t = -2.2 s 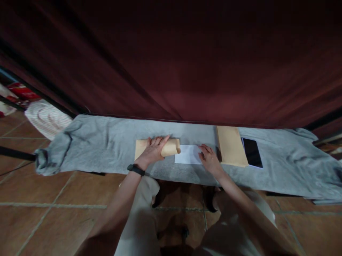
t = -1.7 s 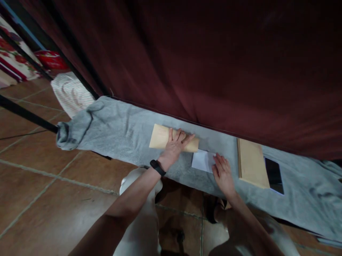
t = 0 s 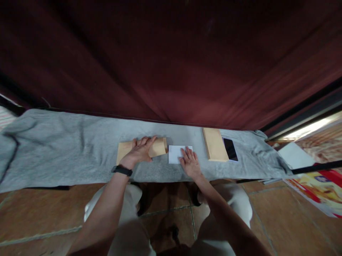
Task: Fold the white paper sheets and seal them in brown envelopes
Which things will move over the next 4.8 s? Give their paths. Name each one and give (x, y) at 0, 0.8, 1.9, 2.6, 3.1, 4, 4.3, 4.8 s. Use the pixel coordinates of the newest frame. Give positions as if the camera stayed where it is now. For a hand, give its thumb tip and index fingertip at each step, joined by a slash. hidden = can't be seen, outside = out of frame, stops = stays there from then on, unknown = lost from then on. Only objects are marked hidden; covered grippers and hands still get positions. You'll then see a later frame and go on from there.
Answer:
folded white paper sheet: (181, 154) (181, 154) (181, 154) (181, 154) (180, 154) (181, 154) (182, 154) (188, 152)
left hand: (150, 160)/(155, 137) (185, 181)/(184, 164) (182, 162)/(176, 152) (179, 167)/(174, 154) (175, 173)/(173, 163) (175, 172)/(173, 167) (164, 159)/(164, 144) (161, 161)/(159, 138)
right hand: (181, 159)/(182, 150) (184, 158)/(186, 149) (186, 159)/(187, 150) (185, 158)/(185, 150) (190, 155)/(192, 151) (192, 155)/(193, 158) (193, 155)/(193, 158) (197, 153)/(200, 157)

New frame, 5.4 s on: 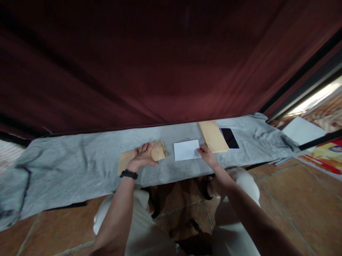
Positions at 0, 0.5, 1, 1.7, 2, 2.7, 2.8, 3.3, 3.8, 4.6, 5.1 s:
brown envelope: (142, 157) (148, 156) (151, 156) (151, 155) (151, 155) (154, 153) (154, 153) (157, 153) (160, 154) stops
left hand: (157, 164)/(153, 143) (160, 164)/(159, 141) (163, 164)/(162, 140) (165, 163)/(163, 139) (165, 163)/(163, 139) (167, 163)/(166, 140) (167, 163)/(167, 140) (169, 163)/(170, 141) (170, 164)/(172, 142) stops
right hand: (197, 149)/(198, 152) (198, 149)/(199, 152) (198, 147)/(198, 148) (196, 149)/(195, 148) (195, 148)/(194, 149) (191, 150)/(193, 155) (190, 150)/(192, 156) (183, 150)/(183, 156) (180, 153)/(178, 159) (179, 154)/(178, 158) (181, 155)/(181, 153)

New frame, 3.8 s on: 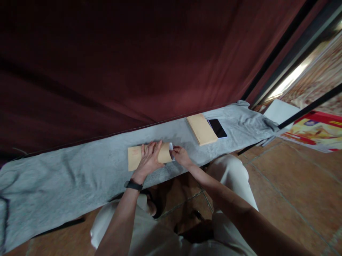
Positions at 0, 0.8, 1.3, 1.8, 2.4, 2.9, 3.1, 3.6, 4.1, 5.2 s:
brown envelope: (150, 156) (152, 156) (152, 156) (152, 155) (163, 135) (166, 134) (169, 133) (169, 138) (169, 138) (169, 145)
left hand: (163, 163)/(161, 141) (165, 163)/(163, 141) (164, 163)/(163, 141) (165, 163)/(163, 141) (166, 154)/(157, 139) (175, 151)/(173, 152) (174, 151)/(171, 153) (170, 154)/(167, 153) (169, 153)/(164, 151) (180, 163)/(180, 153)
right hand: (171, 151)/(170, 157) (171, 152)/(170, 156) (172, 152)/(172, 151) (171, 152)/(171, 154) (178, 143)/(177, 144) (177, 146)/(177, 146) (176, 147)/(177, 149) (186, 144)/(183, 142) (175, 158)/(170, 151) (172, 141)/(167, 139)

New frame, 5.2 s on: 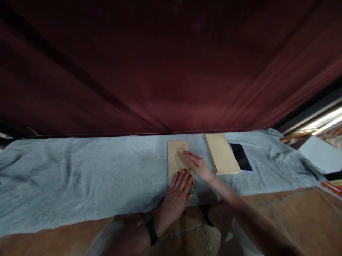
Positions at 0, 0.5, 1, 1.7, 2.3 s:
left hand: (190, 191)/(192, 178) (183, 188)/(189, 180) (180, 191)/(185, 179) (177, 186)/(179, 182) (177, 186)/(180, 181)
right hand: (186, 160)/(180, 156) (175, 151)/(171, 146) (197, 176)/(191, 174) (190, 183)/(187, 183) (191, 180)/(188, 181)

